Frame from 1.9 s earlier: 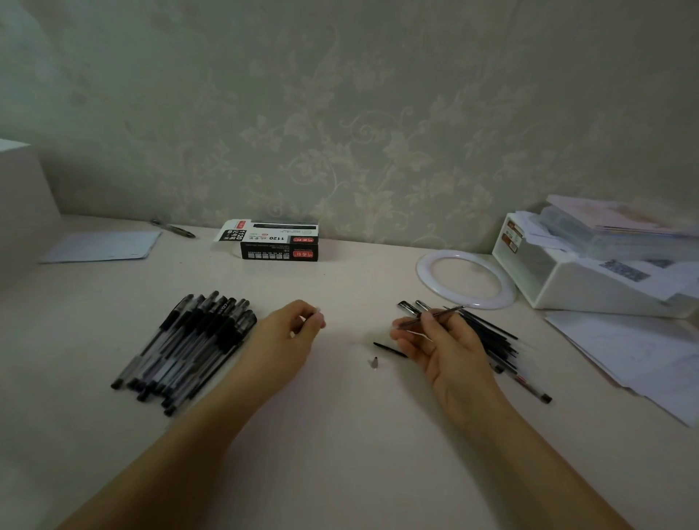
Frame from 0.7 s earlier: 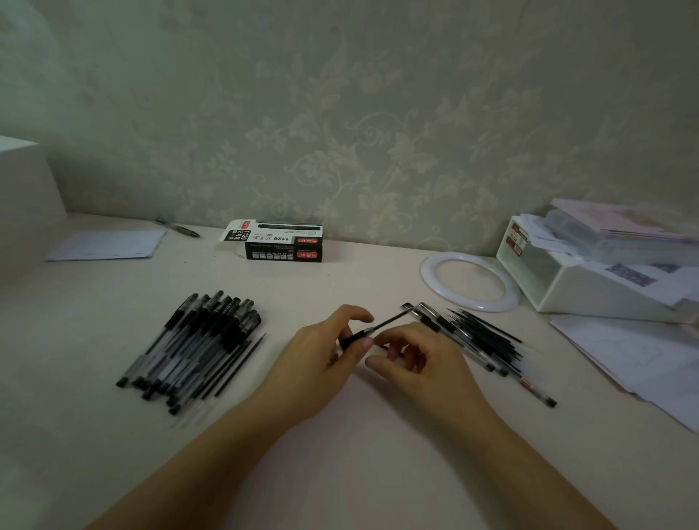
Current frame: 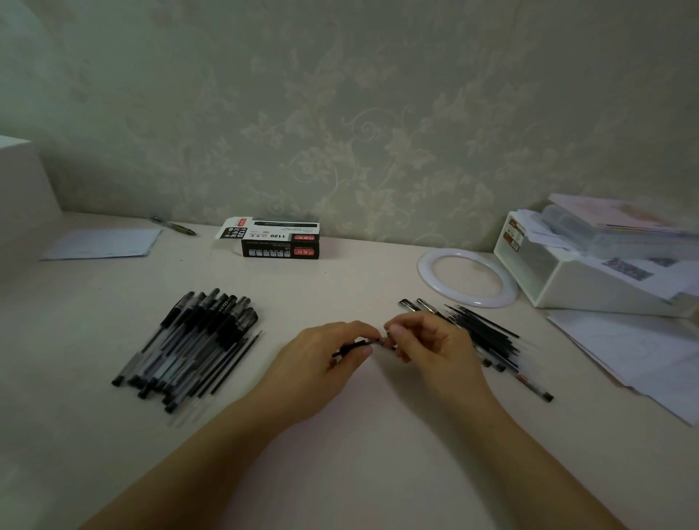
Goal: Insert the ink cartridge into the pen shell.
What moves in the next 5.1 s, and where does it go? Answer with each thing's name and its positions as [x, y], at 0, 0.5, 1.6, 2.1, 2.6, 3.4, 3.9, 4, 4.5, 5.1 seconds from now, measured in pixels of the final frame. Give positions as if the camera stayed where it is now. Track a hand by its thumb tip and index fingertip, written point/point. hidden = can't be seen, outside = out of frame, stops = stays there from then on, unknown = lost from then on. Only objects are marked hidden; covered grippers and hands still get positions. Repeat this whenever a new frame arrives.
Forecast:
small metal pen tip cone: [388, 334] [376, 342] [380, 347] [379, 346] [378, 345] [368, 342] [366, 340] hidden hidden hidden
clear pen cap with black clip: hidden hidden hidden hidden hidden [388, 342] [384, 339] [377, 346] [374, 351] [373, 352]
left hand: [368, 346]/[381, 337] [373, 348]/[380, 341] [370, 350]/[376, 343] [368, 348]/[374, 339] [371, 351]/[375, 346] [359, 345]/[375, 336] [356, 344]/[368, 337] [362, 349]/[372, 342] [365, 355]/[368, 353] [365, 356]/[368, 354]
right hand: [392, 331]/[386, 330] [380, 347]/[378, 340] [379, 334]/[381, 358] [378, 338]/[378, 348] [381, 337]/[385, 360] [394, 341]/[387, 338] [394, 335]/[386, 332] [386, 341]/[378, 338] [382, 349]/[377, 344] [381, 351]/[376, 346]

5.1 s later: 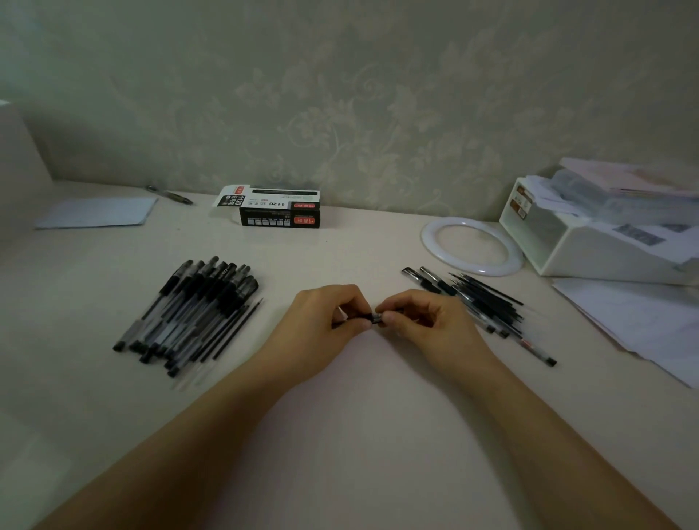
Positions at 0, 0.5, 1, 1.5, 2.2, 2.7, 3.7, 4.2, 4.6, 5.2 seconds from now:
clear gel pen shell with black grip: [349, 319] [257, 270] [258, 286] [244, 315] stops
clear pen cap with black clip: [376, 318] [277, 261] [270, 282] [286, 289] stops
clear gel pen shell with black grip: [431, 287] [431, 287] [431, 287] [431, 287] [423, 274] [370, 294] [353, 306] [337, 328] [315, 299] [355, 305]
clear pen cap with black clip: [412, 274] [412, 274] [412, 274] [412, 274] [412, 231] [416, 287] [378, 304] [403, 282] [403, 288] [402, 304]
small metal pen tip cone: hidden hidden hidden hidden hidden hidden hidden [362, 331] [333, 300] [376, 306]
thin black ink cartridge: [237, 329] [244, 335] [251, 342] [259, 349] hidden hidden [315, 385] [327, 375] [303, 356] [271, 329]
thin black ink cartridge: [224, 332] hidden hidden hidden hidden hidden [298, 399] [306, 392] [290, 359] [269, 317]
left hand: [368, 322]/[371, 320] [264, 265]/[259, 261] [262, 278]/[256, 265] [363, 319]/[373, 311] [363, 308]/[366, 305] [366, 302]/[370, 301] [381, 308]/[379, 301] [370, 365]/[346, 339] [327, 304]/[327, 297] [366, 310]/[369, 301]
right hand: [384, 318]/[378, 312] [385, 310]/[381, 299] [387, 311]/[381, 301] [427, 307]/[434, 282] [422, 277]/[416, 274] [411, 275]/[407, 283] [384, 301]/[385, 309] [414, 282]/[412, 289] [412, 290]/[415, 292] [405, 312]/[402, 310]

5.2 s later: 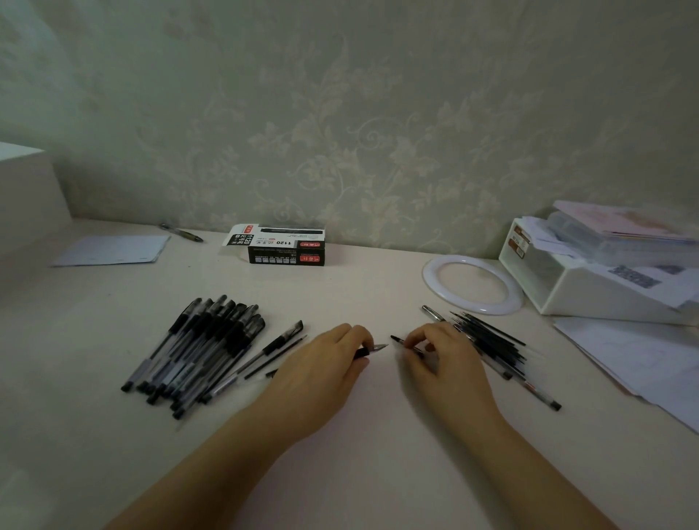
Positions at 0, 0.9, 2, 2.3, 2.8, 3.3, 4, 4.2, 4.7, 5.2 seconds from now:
clear gel pen shell with black grip: [359, 353] [362, 363] [361, 356] [361, 355] [371, 350] [369, 348] [374, 339] [374, 339] [373, 343] [312, 329]
small metal pen tip cone: [379, 348] [384, 358] [383, 354] [384, 354] [402, 334] [397, 345] [389, 361] stops
thin black ink cartridge: hidden hidden hidden hidden [385, 344] [383, 342] [391, 331] [391, 331] [427, 319] [442, 331]
thin black ink cartridge: [275, 372] [275, 372] [275, 372] [275, 372] [275, 372] [275, 372] [275, 372] [275, 372] [275, 372] [327, 348]
left hand: [369, 351]/[373, 342] [387, 373]/[369, 359] [377, 356]/[370, 365] [375, 355]/[370, 366] [372, 350]/[392, 341] [362, 347]/[389, 335] [367, 341]/[396, 324] [369, 343]/[397, 320] [368, 345]/[397, 326] [330, 340]/[323, 332]
right hand: [408, 352]/[405, 351] [381, 351]/[381, 367] [383, 350]/[382, 344] [385, 355]/[383, 351] [401, 333]/[399, 338] [396, 365]/[384, 362] [393, 337]/[385, 339] [392, 338]/[383, 333] [416, 321]/[407, 321] [447, 334]/[440, 338]

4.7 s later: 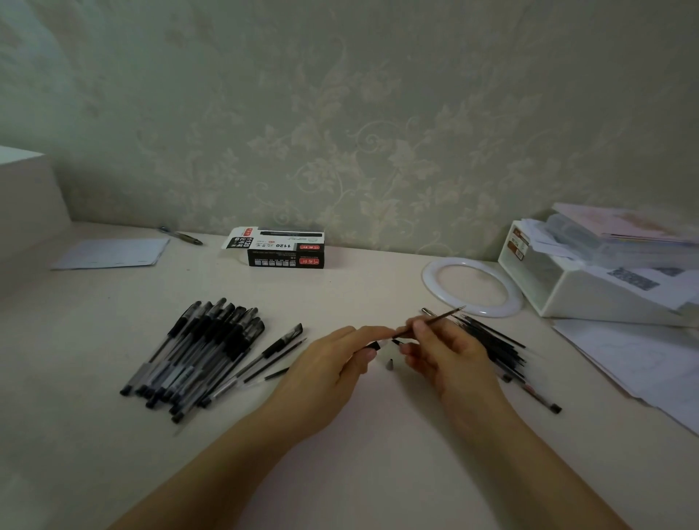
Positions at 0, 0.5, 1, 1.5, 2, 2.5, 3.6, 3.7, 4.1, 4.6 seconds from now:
clear gel pen shell with black grip: [372, 346] [311, 333] [327, 332] [363, 338] [357, 345] [357, 347] [360, 353] [360, 354] [358, 354] [358, 361]
small metal pen tip cone: [390, 365] [390, 365] [390, 365] [390, 365] [390, 365] [390, 365] [403, 335] [393, 339] [395, 340] [382, 359]
thin black ink cartridge: [427, 321] [442, 333] [433, 340] stops
thin black ink cartridge: [277, 374] [327, 351] [334, 344] [349, 357] [414, 331] [437, 321] [380, 347] [381, 348] [383, 348] hidden
left hand: [368, 348]/[397, 329] [330, 343]/[323, 335] [332, 331]/[323, 330] [381, 343]/[374, 344] [376, 345]/[374, 346] [375, 345]/[381, 341] [370, 352]/[387, 339] [372, 355]/[389, 342] [371, 354]/[389, 342] [377, 366]/[378, 363]
right hand: [416, 324]/[407, 324] [447, 337]/[440, 340] [447, 342]/[443, 332] [390, 340]/[385, 341] [402, 332]/[391, 337] [428, 316]/[413, 325] [405, 339]/[401, 340] [399, 341]/[395, 341] [398, 343]/[395, 342] [384, 357]/[383, 359]

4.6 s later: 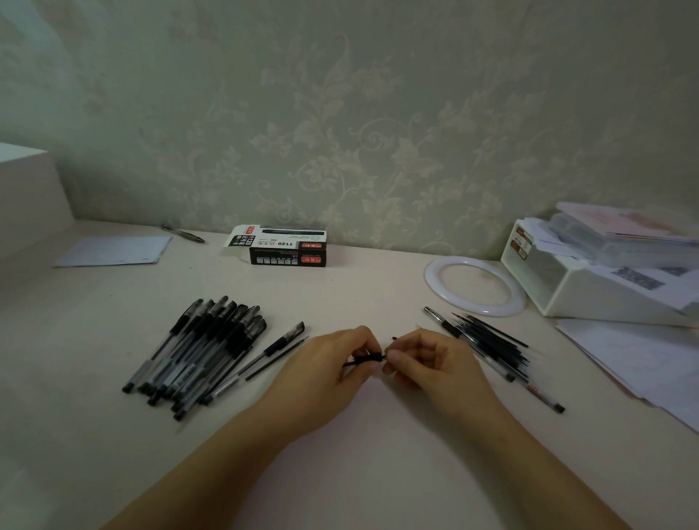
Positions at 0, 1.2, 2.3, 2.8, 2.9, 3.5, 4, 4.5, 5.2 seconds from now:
clear gel pen shell with black grip: [360, 360] [361, 358] [351, 352] [352, 352] [351, 353] [358, 360] [358, 362] [358, 361] [281, 317]
clear pen cap with black clip: [395, 339] [395, 339] [395, 339] [397, 357] [392, 352] [387, 357] [383, 360] [382, 361] [300, 307]
small metal pen tip cone: [384, 357] [386, 355] [380, 344] [381, 343] [382, 345] hidden hidden hidden hidden
left hand: [379, 364]/[380, 362] [381, 362]/[381, 359] [367, 355]/[366, 352] [369, 349]/[375, 344] [367, 351]/[376, 344] [379, 362]/[386, 355] [381, 362]/[382, 366] [380, 363]/[381, 369] [286, 310]/[283, 308]
right hand: [386, 356]/[385, 358] [387, 343]/[388, 364] [386, 362]/[386, 336] [402, 355]/[390, 354] [401, 352]/[389, 349] [388, 352]/[393, 345] [384, 354]/[389, 361] [381, 356]/[387, 363] [389, 348]/[388, 356]

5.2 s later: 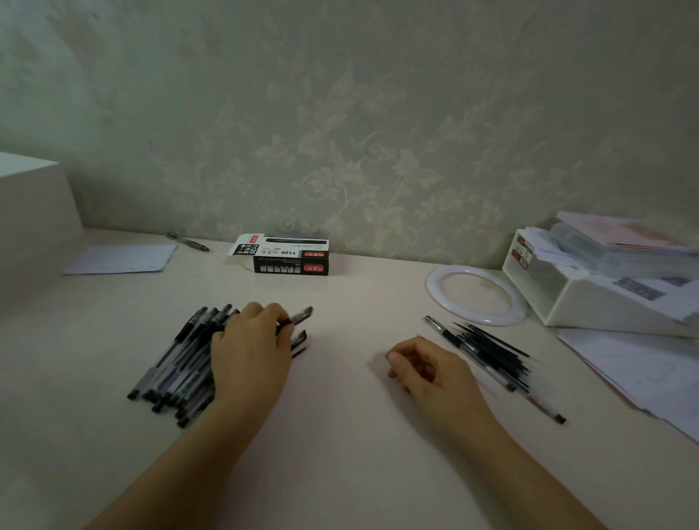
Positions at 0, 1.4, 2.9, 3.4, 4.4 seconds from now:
clear gel pen shell with black grip: [283, 326] [256, 359] stops
clear pen cap with black clip: [301, 316] [286, 325] stops
clear gel pen shell with black grip: [470, 353] [459, 333] [353, 365] [355, 354] [363, 362]
clear pen cap with black clip: [435, 323] [425, 299] [393, 345] [392, 372] [388, 375]
left hand: [288, 319]/[286, 317] [361, 361]/[369, 363] [390, 357]/[328, 383] [368, 352]/[354, 356] [381, 367]/[376, 359]
right hand: [390, 357]/[388, 365] [459, 334]/[458, 334] [397, 346]/[396, 354] [396, 370]/[394, 369] [388, 348]/[387, 349]

